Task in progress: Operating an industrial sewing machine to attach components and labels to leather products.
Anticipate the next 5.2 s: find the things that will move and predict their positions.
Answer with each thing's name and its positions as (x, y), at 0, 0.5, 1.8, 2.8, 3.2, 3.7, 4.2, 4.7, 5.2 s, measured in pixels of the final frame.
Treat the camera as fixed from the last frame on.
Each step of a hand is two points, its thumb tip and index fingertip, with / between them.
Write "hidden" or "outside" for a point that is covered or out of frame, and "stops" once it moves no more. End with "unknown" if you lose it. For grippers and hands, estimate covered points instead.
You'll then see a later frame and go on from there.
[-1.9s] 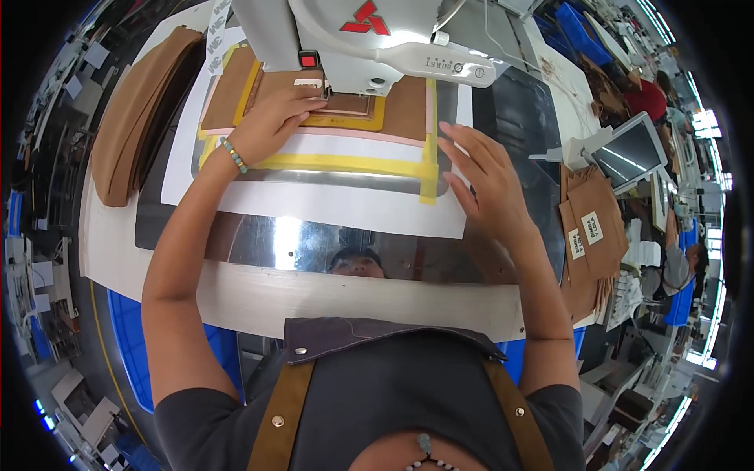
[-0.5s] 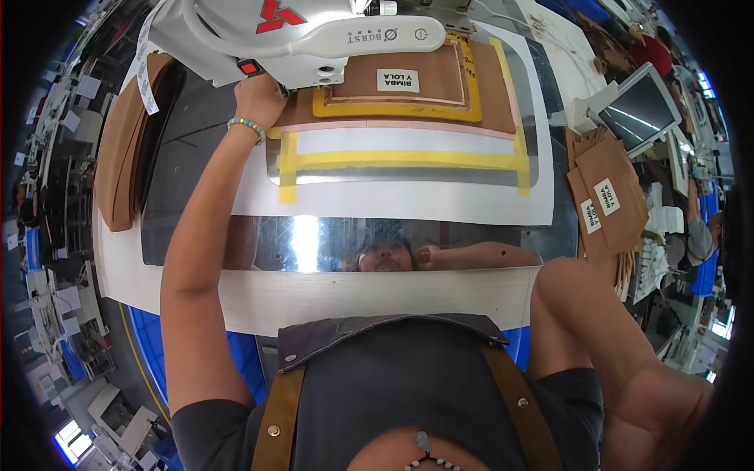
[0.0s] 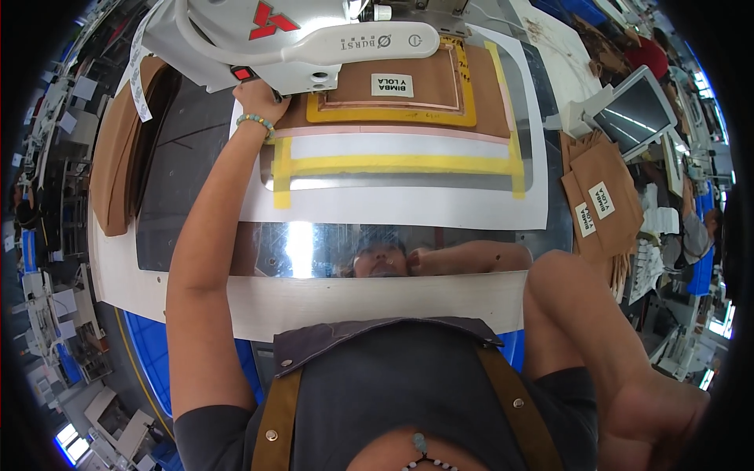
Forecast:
brown leather panel with sewn labeled pocket: (389, 94) (382, 91) (208, 344) hidden hidden hidden hidden hidden hidden
left hand: (288, 93)/(281, 75) (284, 86)/(283, 75) (211, 380)/(206, 392) (258, 153)/(271, 143) (308, 155)/(323, 147) (306, 153)/(317, 145) (307, 156)/(318, 148) (313, 160)/(324, 153) (315, 162)/(324, 155)

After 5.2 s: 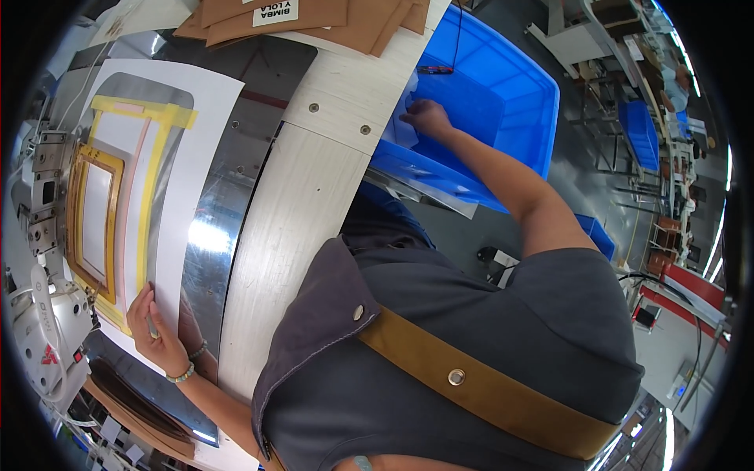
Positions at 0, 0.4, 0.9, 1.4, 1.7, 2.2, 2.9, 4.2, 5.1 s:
stack of white reinforcement strips: (404, 127) (400, 127) (407, 125) (483, 60) (239, 221) (161, 238) (142, 234) (141, 243) (141, 243)
single white reinforcement strip: hidden hidden hidden hidden hidden hidden hidden (457, 97) (180, 210)
left hand: (149, 303)/(147, 291) (149, 303)/(147, 290) (150, 304)/(148, 290) (165, 299)/(163, 279) (277, 258)/(167, 172) (173, 277)/(147, 255) (151, 283)/(133, 275) (129, 311)/(121, 295) (162, 243)/(169, 243)
right hand: (399, 119)/(407, 116) (398, 125)/(405, 123) (399, 120)/(404, 117) (470, 55)/(471, 46) (282, 193)/(251, 166) (169, 211)/(167, 201) (161, 185)/(141, 182) (460, 93)/(464, 93) (190, 163)/(195, 163)

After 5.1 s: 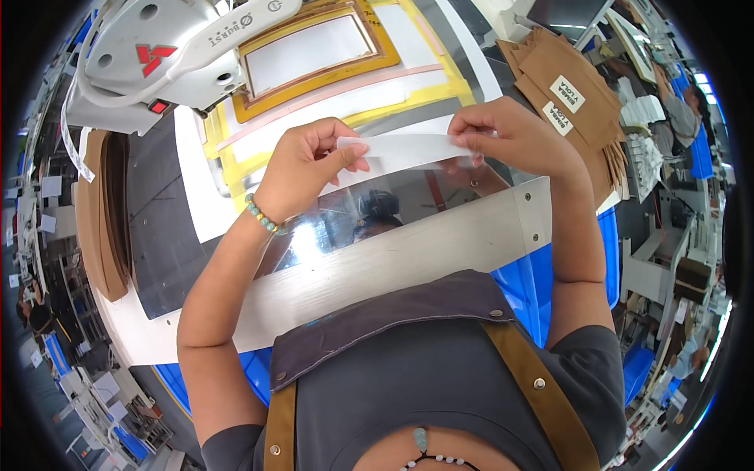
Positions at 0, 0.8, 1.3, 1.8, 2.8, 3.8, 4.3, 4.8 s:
single white reinforcement strip: (409, 148) (339, 138) (275, 94) (282, 94) (276, 100) (266, 101) (316, 76) (318, 76)
left hand: (363, 145)/(361, 151) (292, 166)/(301, 151) (272, 164)/(244, 128) (280, 159)/(247, 119) (282, 158)/(245, 120) (276, 152)/(245, 119) (271, 151)/(244, 120) (269, 150)/(243, 122)
right hand: (457, 138)/(453, 140) (358, 128)/(364, 134) (297, 83)/(296, 81) (299, 87)/(297, 78) (275, 92)/(278, 82) (280, 96)/(277, 87) (357, 52)/(356, 48) (372, 59)/(368, 53)

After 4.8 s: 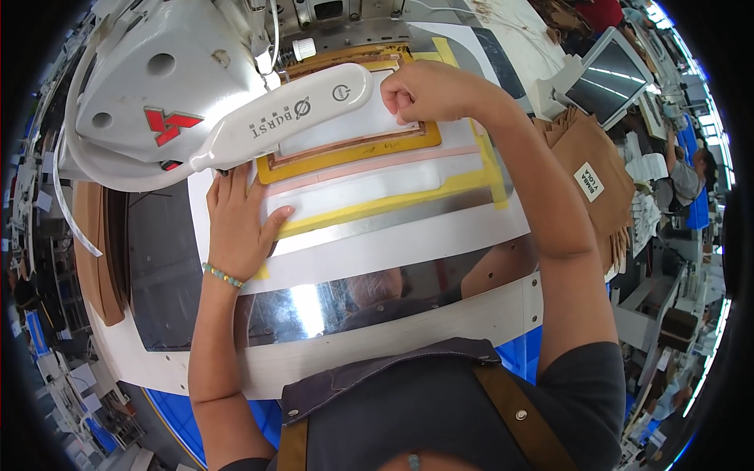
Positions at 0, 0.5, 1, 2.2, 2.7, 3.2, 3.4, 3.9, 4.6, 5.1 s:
plain brown leather panel: hidden hidden hidden hidden hidden hidden hidden hidden (98, 221) (147, 228)
left hand: (288, 207)/(262, 169) (289, 203)/(265, 165) (288, 201)/(266, 163) (294, 203)/(273, 164) (297, 200)/(272, 160) (298, 198)/(274, 159) (296, 197)/(272, 158) (292, 194)/(256, 153) (107, 208)/(106, 204) (177, 254)/(177, 249)
right hand: (408, 122)/(404, 115) (418, 123)/(411, 121) (413, 103)/(415, 101) (321, 134)/(298, 132) (310, 151)/(293, 151) (309, 157)/(298, 146) (321, 118)/(320, 101) (317, 144)/(302, 140) (442, 93)/(422, 87) (354, 192)/(341, 183)

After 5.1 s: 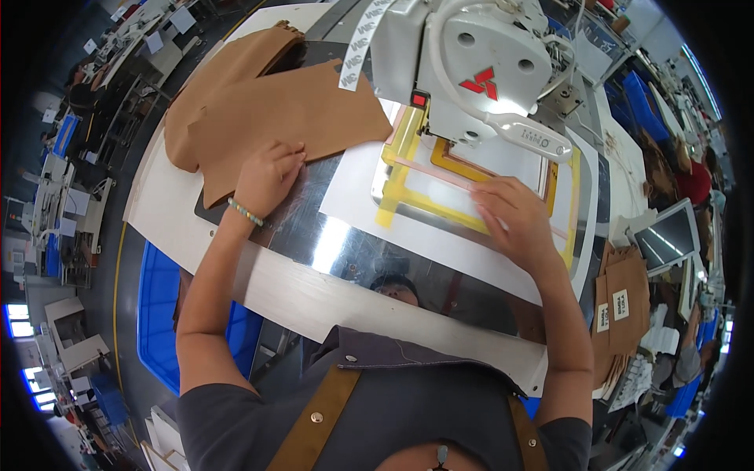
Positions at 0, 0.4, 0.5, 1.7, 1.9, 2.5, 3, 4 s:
plain brown leather panel: (289, 120) (320, 136) (323, 139) (528, 168) (531, 170) (506, 160) (506, 162) (559, 190)
left hand: (296, 160)/(299, 156) (267, 193)/(272, 186) (246, 198)/(248, 190) (373, 161)/(392, 149) (373, 161)/(391, 149) (386, 180)/(400, 153) (386, 180)/(398, 156) (375, 167)/(389, 149)
right hand: (483, 211)/(480, 200) (396, 187)/(392, 178) (395, 186)/(391, 180) (559, 239)/(559, 228) (559, 239)/(558, 229) (549, 253)/(556, 227) (553, 249)/(560, 228) (624, 300)/(628, 298)

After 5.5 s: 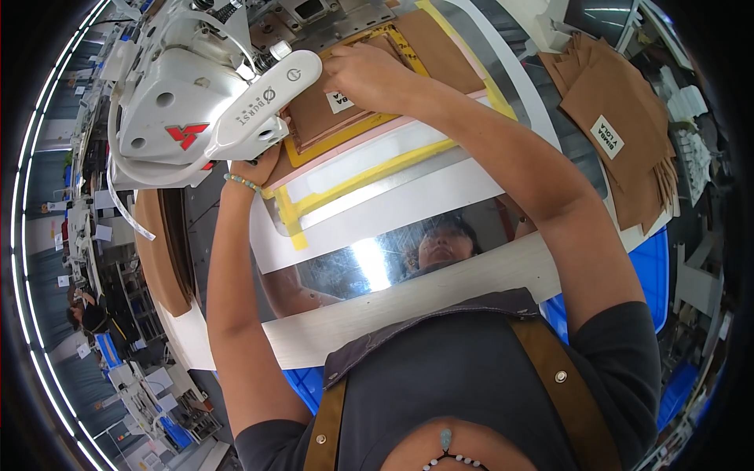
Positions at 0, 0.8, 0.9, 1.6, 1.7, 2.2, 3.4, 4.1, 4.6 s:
brown leather pocket piece with label: (344, 94) (355, 80) (357, 77) (355, 76) (352, 75) (353, 123) (375, 147) (375, 148) (368, 151)
left hand: (283, 127)/(288, 106) (278, 126)/(281, 102) (279, 123)/(283, 102) (270, 111)/(272, 86) (274, 115)/(275, 88) (260, 142)/(260, 125) (338, 176)/(340, 146) (340, 177)/(337, 144) (336, 179)/(330, 147)
right hand: (345, 88)/(329, 88) (332, 121)/(308, 140) (330, 123)/(309, 141) (321, 128)/(307, 135) (320, 126)/(306, 133) (325, 116)/(304, 122) (450, 122)/(428, 108) (437, 116)/(409, 98) (435, 109)/(411, 97)

